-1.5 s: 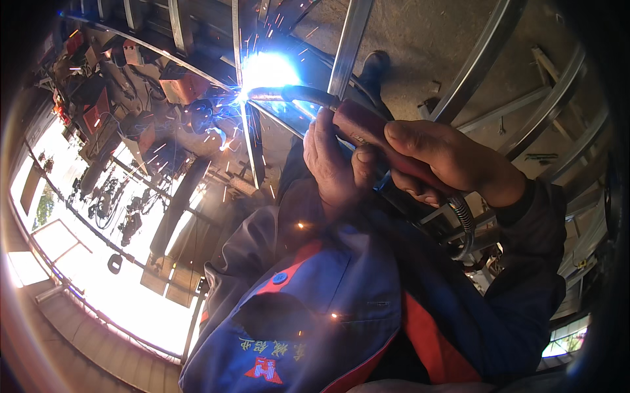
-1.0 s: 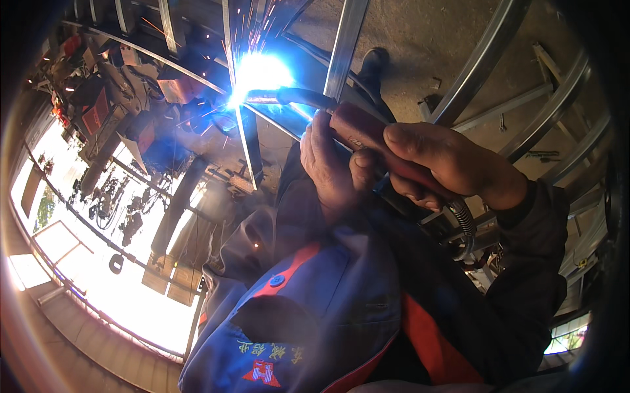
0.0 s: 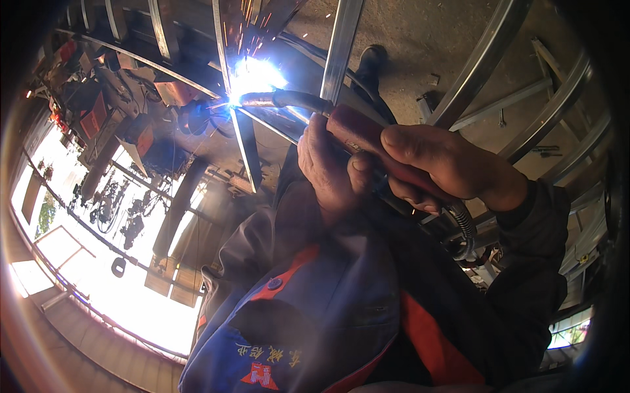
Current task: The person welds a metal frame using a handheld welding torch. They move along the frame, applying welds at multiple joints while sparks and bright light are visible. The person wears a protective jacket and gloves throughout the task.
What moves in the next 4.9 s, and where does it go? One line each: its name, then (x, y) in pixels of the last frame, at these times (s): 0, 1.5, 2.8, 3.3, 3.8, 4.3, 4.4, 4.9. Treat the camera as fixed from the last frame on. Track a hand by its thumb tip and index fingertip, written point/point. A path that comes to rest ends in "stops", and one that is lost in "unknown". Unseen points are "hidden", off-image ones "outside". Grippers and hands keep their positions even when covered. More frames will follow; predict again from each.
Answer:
right hand: (383, 127)/(388, 181) (383, 127)/(377, 175) (380, 125)/(382, 181) (380, 124)/(375, 174) (380, 124)/(376, 175) (381, 123)/(382, 180) (380, 122)/(382, 179) (381, 123)/(374, 174)

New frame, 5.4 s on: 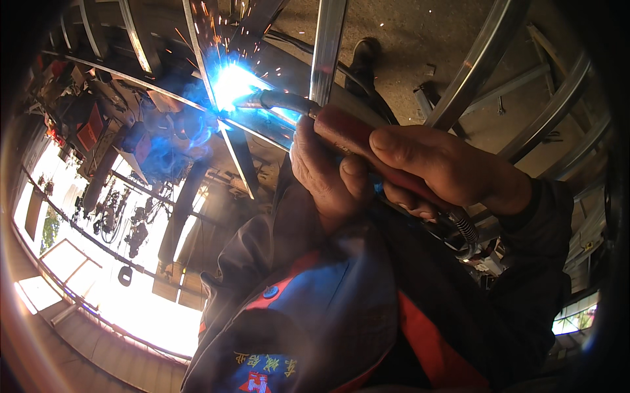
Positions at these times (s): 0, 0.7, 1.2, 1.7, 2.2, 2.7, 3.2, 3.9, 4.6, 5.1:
welding torch with red handle: (337, 127) (337, 125) (338, 124) (338, 125) (338, 124) (338, 123) (338, 123) (400, 164) (228, 275) (221, 216)
left hand: (353, 161)/(300, 114) (351, 159)/(302, 112) (353, 159)/(298, 113) (353, 158)/(301, 111) (354, 158)/(302, 110) (354, 155)/(302, 108) (355, 157)/(297, 107) (385, 148)/(362, 104) (209, 229)/(214, 211) (168, 207)/(169, 194)
right hand: (371, 130)/(370, 183) (371, 129)/(370, 181) (370, 128)/(370, 181) (370, 128)/(368, 180) (374, 129)/(368, 179) (374, 130)/(368, 179) (372, 129)/(373, 181) (468, 234)/(398, 206) (237, 296)/(237, 263) (213, 231)/(231, 206)

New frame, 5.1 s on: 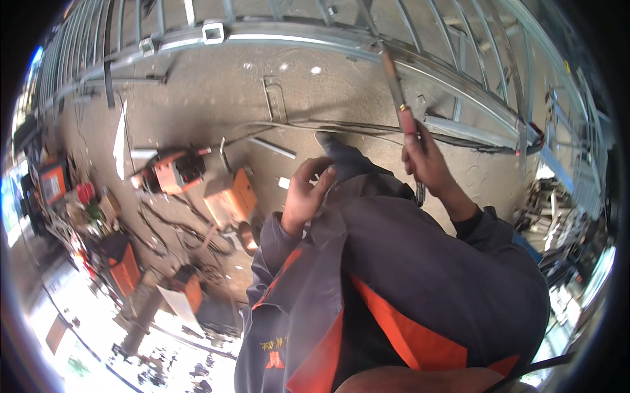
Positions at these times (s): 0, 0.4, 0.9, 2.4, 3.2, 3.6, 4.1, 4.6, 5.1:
welding torch with red handle: (407, 119) (375, 115) (332, 86) (332, 63) stops
left hand: (332, 170)/(329, 160) (314, 94)/(313, 84) (317, 62)/(331, 50) (320, 65)/(352, 53) stops
right hand: (407, 136)/(405, 122) (373, 130)/(387, 115) (321, 88)/(329, 88) (332, 72)/(311, 56) stops

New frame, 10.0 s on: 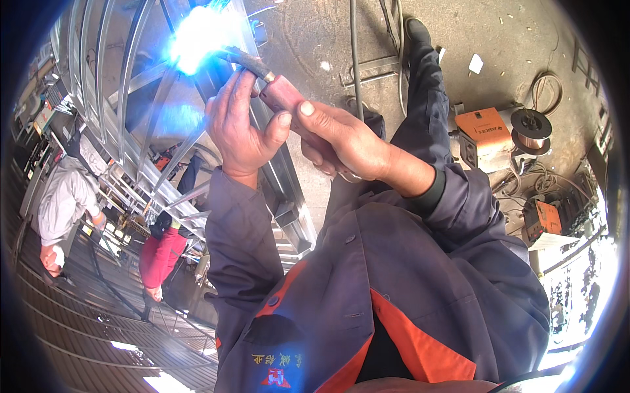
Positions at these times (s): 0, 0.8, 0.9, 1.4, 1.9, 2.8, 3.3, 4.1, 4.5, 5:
left hand: (298, 114)/(251, 67) (295, 111)/(250, 66) (296, 112)/(250, 66) (295, 113)/(250, 67) (291, 113)/(254, 63) (293, 113)/(252, 66) (293, 112)/(254, 68) (289, 113)/(253, 67) stops
right hand: (302, 100)/(276, 117) (301, 96)/(277, 117) (301, 97)/(276, 117) (300, 97)/(276, 116) (299, 104)/(277, 122) (300, 98)/(281, 126) (300, 99)/(280, 125) (296, 106)/(278, 124) (290, 109)/(275, 129) (294, 105)/(274, 127)

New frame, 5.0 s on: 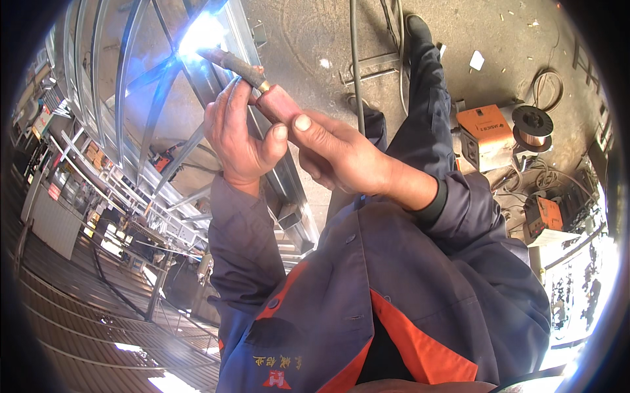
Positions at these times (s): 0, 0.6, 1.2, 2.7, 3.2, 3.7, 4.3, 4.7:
welding torch with red handle: (279, 104) (280, 102) (458, 205) (310, 277) (325, 274) (341, 277) (354, 280) (348, 276)
left hand: (291, 123)/(253, 72) (295, 121)/(256, 72) (310, 125)/(291, 99) (344, 263)/(341, 263) (345, 263)/(340, 260) (343, 280)/(336, 275) (345, 287)/(338, 281) (341, 279)/(334, 271)
right hand: (299, 112)/(277, 132) (301, 112)/(283, 127) (447, 253)/(432, 168) (314, 288)/(310, 268) (325, 282)/(328, 268) (340, 282)/(354, 278) (354, 288)/(356, 273) (349, 282)/(347, 271)

